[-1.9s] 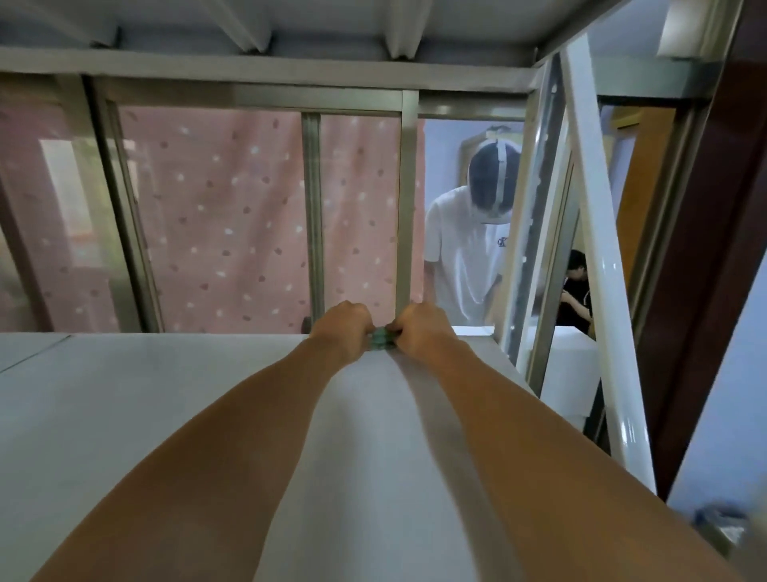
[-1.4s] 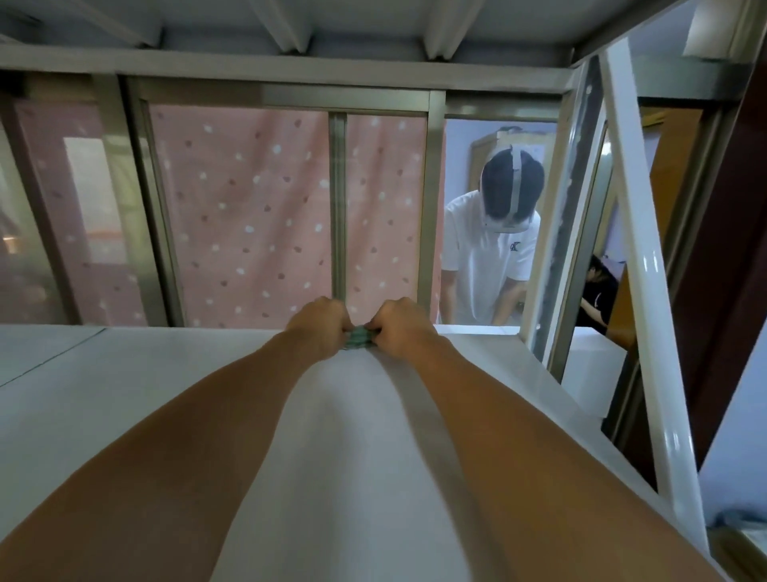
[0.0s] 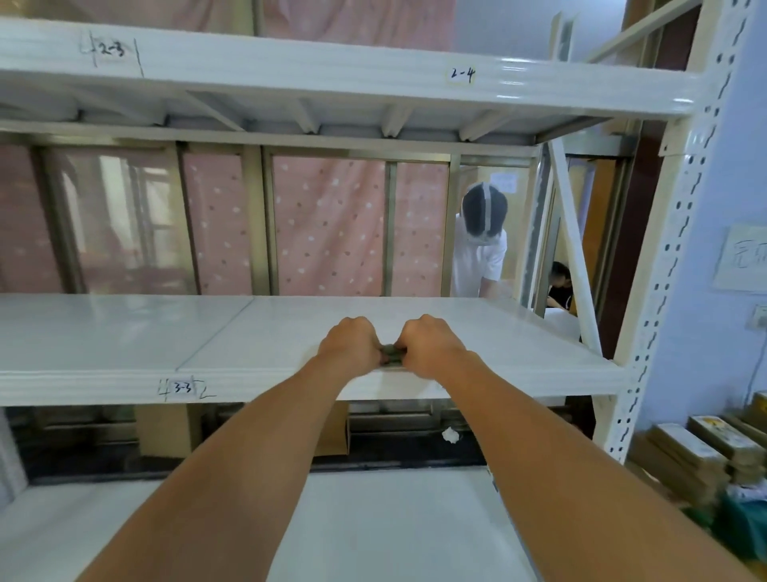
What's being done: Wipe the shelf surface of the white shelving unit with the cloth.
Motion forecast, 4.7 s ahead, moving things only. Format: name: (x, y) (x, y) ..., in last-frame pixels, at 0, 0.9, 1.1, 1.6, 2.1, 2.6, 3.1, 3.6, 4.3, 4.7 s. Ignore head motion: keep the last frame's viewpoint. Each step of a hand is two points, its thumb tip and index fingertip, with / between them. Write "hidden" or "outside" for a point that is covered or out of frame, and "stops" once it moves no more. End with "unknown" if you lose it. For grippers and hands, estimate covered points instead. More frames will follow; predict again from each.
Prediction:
green cloth: (392, 355) (370, 319) (372, 307) (357, 293) (335, 295) (327, 307) (306, 339) (267, 358) (256, 343) (266, 319)
left hand: (389, 355)/(373, 360) (364, 319)/(360, 322) (367, 308)/(361, 311) (355, 295)/(349, 297) (335, 296)/(330, 295) (322, 307)/(319, 304) (296, 338)/(296, 336) (251, 355)/(256, 353) (244, 340)/(244, 335) (256, 318)/(257, 316)
right hand: (405, 348)/(399, 349) (381, 314)/(374, 317) (381, 303)/(376, 306) (367, 289)/(366, 291) (344, 293)/(344, 293) (332, 303)/(333, 302) (316, 331)/(316, 329) (275, 353)/(287, 347) (260, 339)/(265, 332) (274, 317)/(275, 315)

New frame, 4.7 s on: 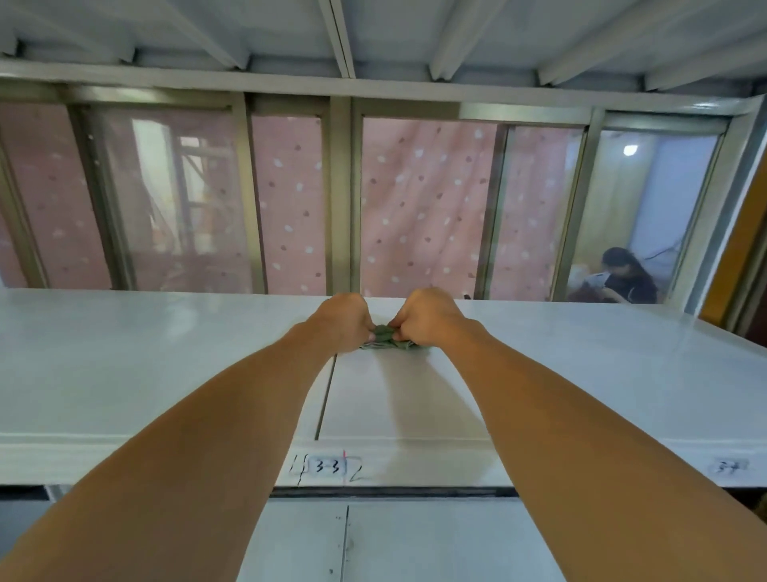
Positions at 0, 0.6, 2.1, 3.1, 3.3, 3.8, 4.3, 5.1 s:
green cloth: (383, 336) (373, 296) (294, 347) (230, 400) (226, 380) (245, 330) (260, 297) (219, 300)
left hand: (372, 336)/(369, 331) (364, 295)/(359, 296) (279, 346)/(280, 338) (208, 389)/(221, 382) (198, 369)/(213, 368) (226, 322)/(232, 322) (244, 292)/(248, 291) (203, 296)/(207, 299)
right hand: (396, 334)/(393, 330) (379, 292)/(381, 292) (297, 350)/(307, 334) (233, 395)/(241, 385) (232, 374)/(236, 368) (250, 321)/(252, 314) (266, 295)/(267, 290) (220, 295)/(225, 292)

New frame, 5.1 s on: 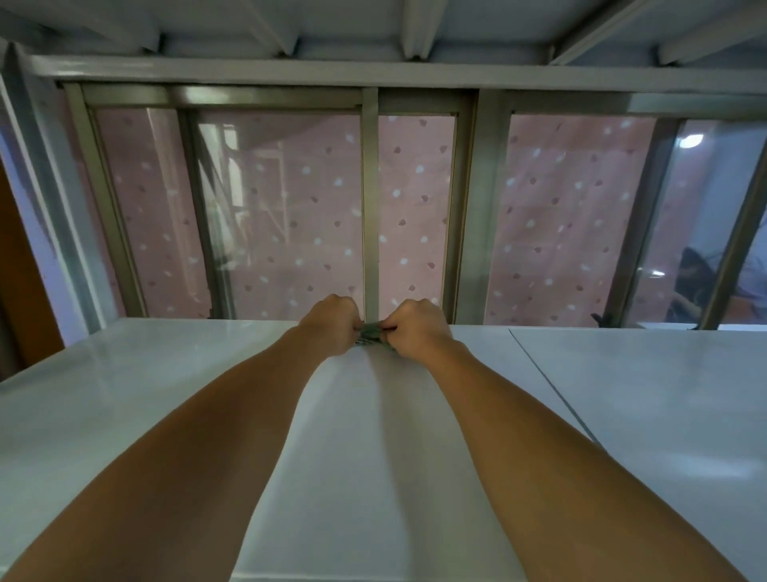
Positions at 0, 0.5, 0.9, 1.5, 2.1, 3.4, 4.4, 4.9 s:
green cloth: (372, 334) (329, 411) (251, 514) (166, 528) (224, 409) (201, 321) outside outside
left hand: (353, 330)/(352, 331) (293, 405)/(307, 399) (201, 504)/(226, 495) (126, 509)/(158, 491) (187, 401)/(204, 404) (178, 316)/(188, 322) outside outside
right hand: (379, 330)/(377, 325) (348, 420)/(340, 403) (276, 517)/(272, 489) (186, 528)/(185, 498) (242, 411)/(239, 397) (203, 316)/(207, 313) outside/(17, 431) outside

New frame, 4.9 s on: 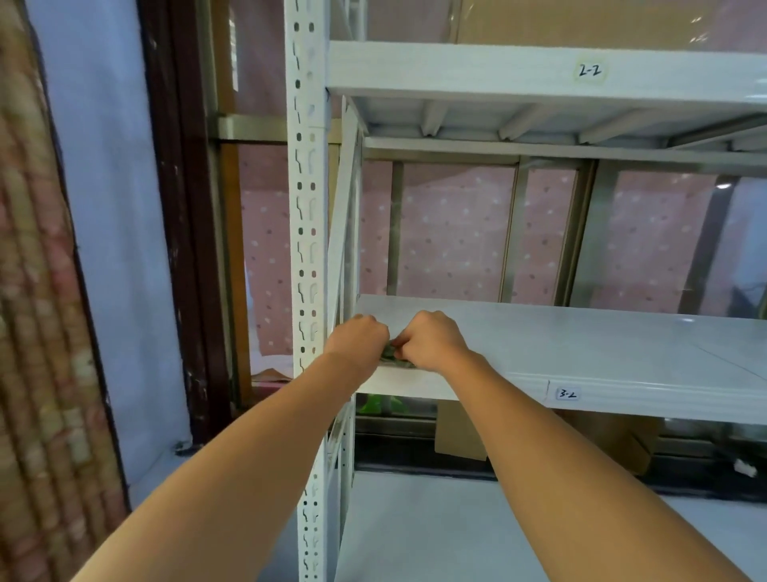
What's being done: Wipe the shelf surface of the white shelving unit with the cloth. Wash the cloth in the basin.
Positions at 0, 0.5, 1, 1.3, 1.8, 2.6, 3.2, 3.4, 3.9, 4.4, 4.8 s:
green cloth: (391, 354) (382, 351) (387, 335) (390, 323) (387, 299) (395, 292) (421, 296) (436, 297) (497, 292) (627, 293) outside
left hand: (364, 339)/(373, 337) (360, 342)/(364, 344) (367, 334)/(370, 331) (369, 316)/(371, 314) (365, 295)/(368, 296) (385, 286)/(386, 289) (412, 293)/(411, 295) (425, 293)/(424, 295) (483, 285)/(487, 283) (621, 285)/(621, 283) outside/(766, 326)
right hand: (397, 350)/(397, 348) (389, 344)/(389, 344) (388, 329)/(388, 335) (388, 319)/(390, 322) (386, 300)/(390, 301) (402, 289)/(403, 288) (435, 294)/(426, 292) (452, 291)/(438, 288) (513, 286)/(501, 283) (646, 286)/(630, 283) outside

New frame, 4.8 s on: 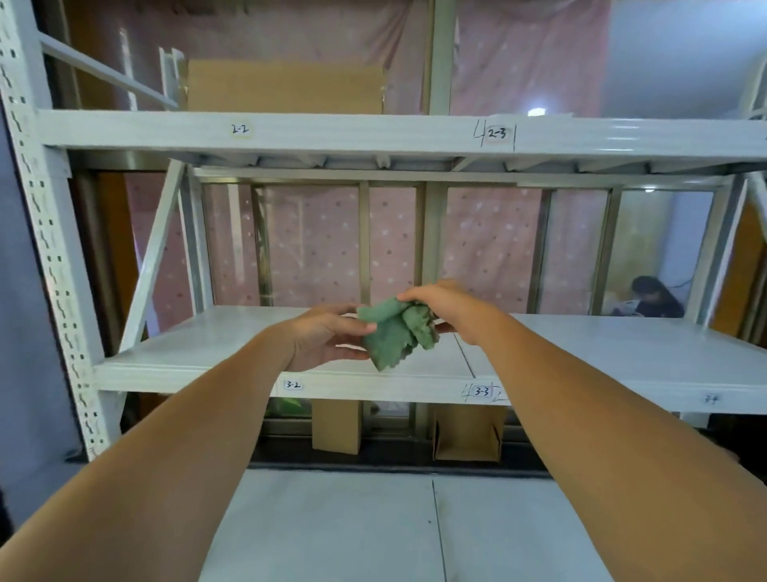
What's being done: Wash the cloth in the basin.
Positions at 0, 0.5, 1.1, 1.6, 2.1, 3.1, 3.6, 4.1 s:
green cloth: (395, 331) (379, 339) (447, 360) outside outside outside outside outside
left hand: (377, 331)/(382, 321) (385, 311)/(393, 295) (422, 348)/(422, 341) (723, 463)/(719, 460) outside outside outside outside
right hand: (398, 298)/(403, 306) (398, 318)/(398, 302) (454, 324)/(454, 322) outside outside outside outside outside

